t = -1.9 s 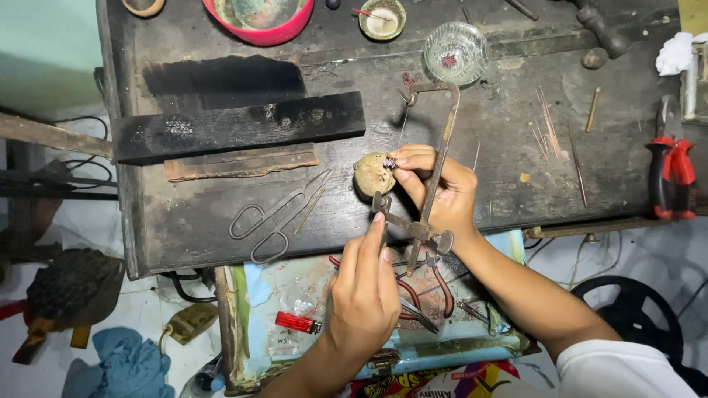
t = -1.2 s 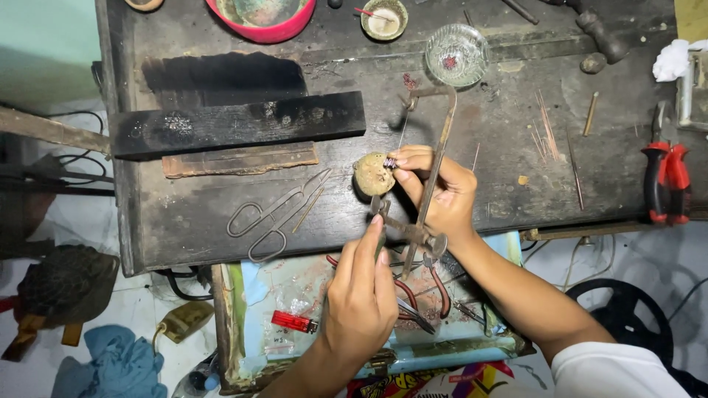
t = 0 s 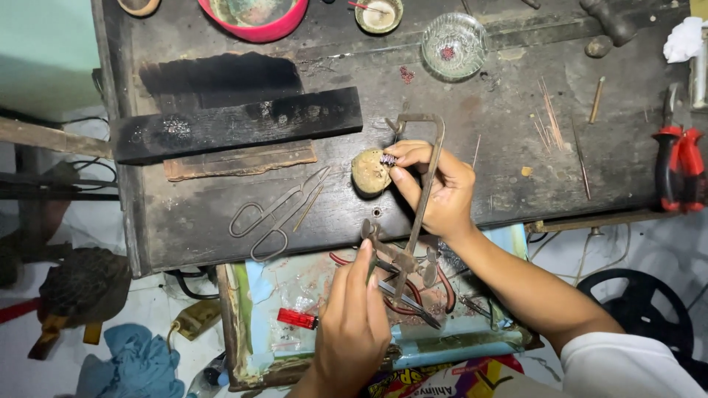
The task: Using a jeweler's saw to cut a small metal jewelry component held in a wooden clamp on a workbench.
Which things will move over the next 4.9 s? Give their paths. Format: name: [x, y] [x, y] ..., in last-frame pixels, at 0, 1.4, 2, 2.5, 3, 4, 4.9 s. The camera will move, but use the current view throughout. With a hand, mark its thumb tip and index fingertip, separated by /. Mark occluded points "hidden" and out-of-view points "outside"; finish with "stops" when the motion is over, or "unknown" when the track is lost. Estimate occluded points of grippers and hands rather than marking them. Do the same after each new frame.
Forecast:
metal jeweler's saw: [426, 193] [428, 198] [430, 199] [426, 211] [431, 193] [420, 197] [348, 197]
left hand: [374, 278]/[365, 247] [374, 277]/[371, 246] [369, 284]/[368, 252] [367, 294]/[364, 261] [373, 270]/[371, 240] [372, 277]/[367, 242] [366, 290]/[363, 253]

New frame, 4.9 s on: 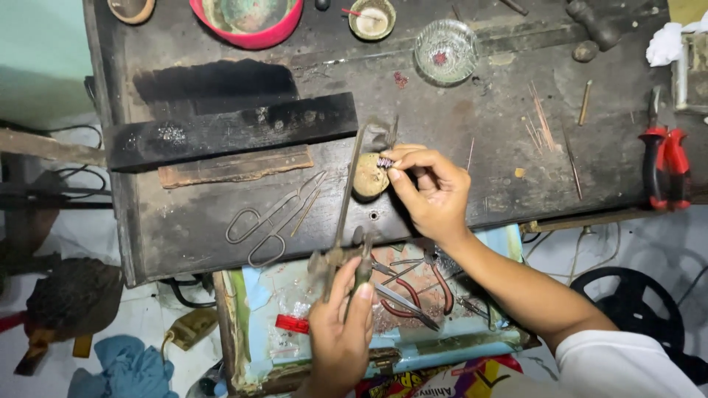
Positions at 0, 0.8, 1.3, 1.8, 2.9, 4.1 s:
metal jeweler's saw: [346, 201] [332, 183] [326, 192] [327, 191] [438, 180] [435, 196]
left hand: [366, 294]/[361, 257] [361, 274]/[355, 239] [355, 288]/[351, 249] [354, 285]/[352, 246] [366, 255]/[374, 223] [362, 276]/[371, 246]

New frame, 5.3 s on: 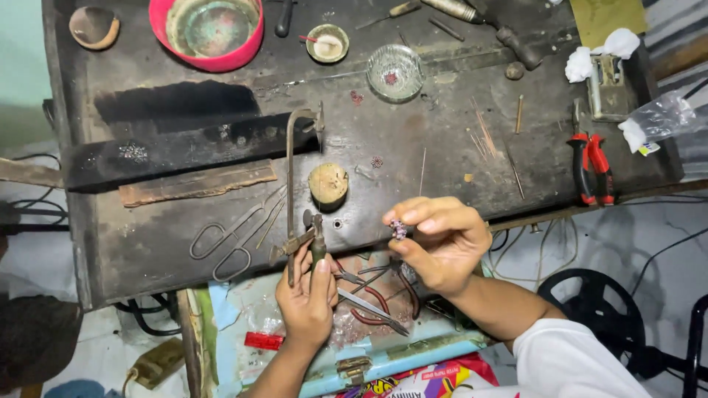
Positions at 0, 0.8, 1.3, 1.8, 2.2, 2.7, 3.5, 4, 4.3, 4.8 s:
small ornate metal jewelry piece: [398, 229] [393, 223] [385, 214] [378, 203] [366, 192] [361, 189] [362, 180] [363, 175] [363, 171] [339, 168]
left hand: [323, 264]/[322, 243] [328, 259]/[333, 261] [327, 259]/[334, 256] [325, 260]/[330, 244] [326, 261]/[324, 239] stops
right hand: [398, 244]/[426, 232] [386, 241]/[424, 228] [377, 229]/[414, 220] [370, 214]/[400, 205] [364, 205]/[376, 192] [363, 198]/[369, 187] [364, 197]/[366, 178] [367, 185]/[366, 170] [366, 179]/[368, 163] [347, 173]/[344, 163]

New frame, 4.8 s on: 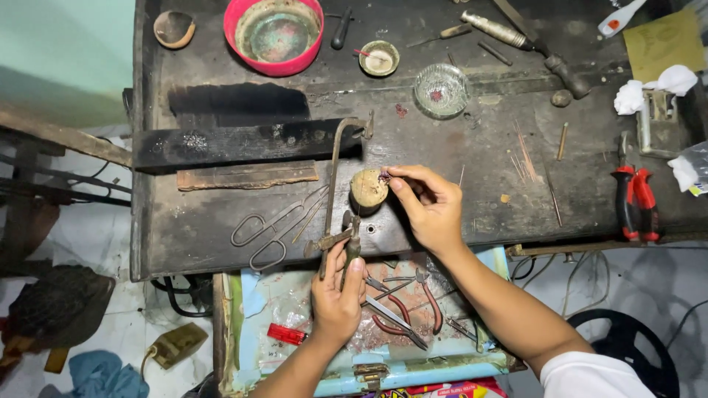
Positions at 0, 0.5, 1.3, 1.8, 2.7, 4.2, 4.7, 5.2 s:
metal jeweler's saw: [331, 196] [338, 198] [342, 198] [350, 195] [416, 195] [423, 181] stops
left hand: [359, 265]/[356, 243] [359, 262]/[365, 251] [357, 263]/[361, 278] [359, 261]/[354, 232] [364, 263]/[366, 233] [371, 258]/[371, 223] stops

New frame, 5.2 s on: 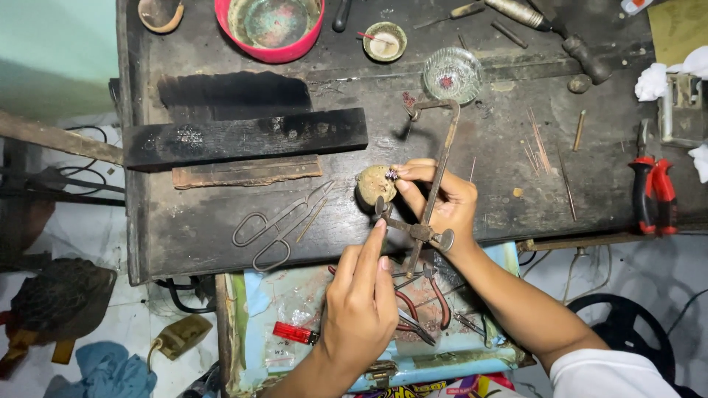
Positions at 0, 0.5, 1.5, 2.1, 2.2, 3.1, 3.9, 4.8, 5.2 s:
metal jeweler's saw: [438, 179] [438, 177] [431, 208] [427, 215] [433, 195] [433, 209] [434, 213] [431, 229] [431, 229]
left hand: [381, 262]/[380, 224] [381, 261]/[381, 223] [376, 289]/[373, 252] [376, 292]/[374, 255] [381, 271]/[379, 237] [376, 287]/[375, 253] [380, 289]/[374, 258] [372, 303]/[373, 270] [372, 303]/[371, 272]

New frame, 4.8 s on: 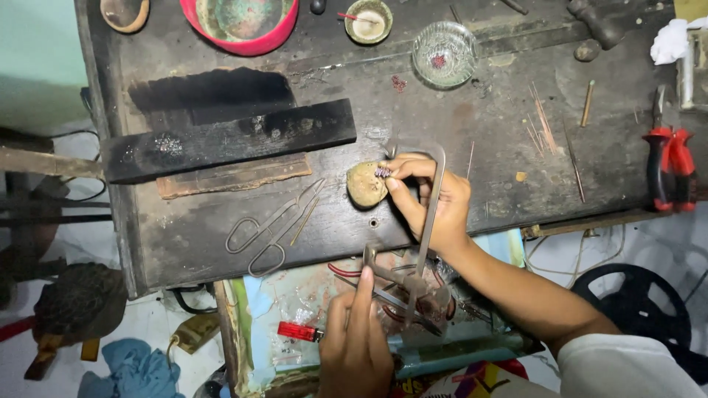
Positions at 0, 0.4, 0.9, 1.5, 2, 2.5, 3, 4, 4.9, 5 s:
metal jeweler's saw: [427, 227] [426, 227] [429, 220] [430, 219] [432, 217] [430, 212] [429, 214] [423, 225] [345, 212] [341, 201]
left hand: [369, 308]/[368, 274] [369, 308]/[366, 276] [369, 303]/[368, 270] [370, 297]/[369, 292] [374, 294]/[370, 276] [373, 299]/[371, 297] [374, 293]/[366, 276] [366, 309]/[363, 274] [362, 299]/[365, 269] [362, 292]/[358, 254]

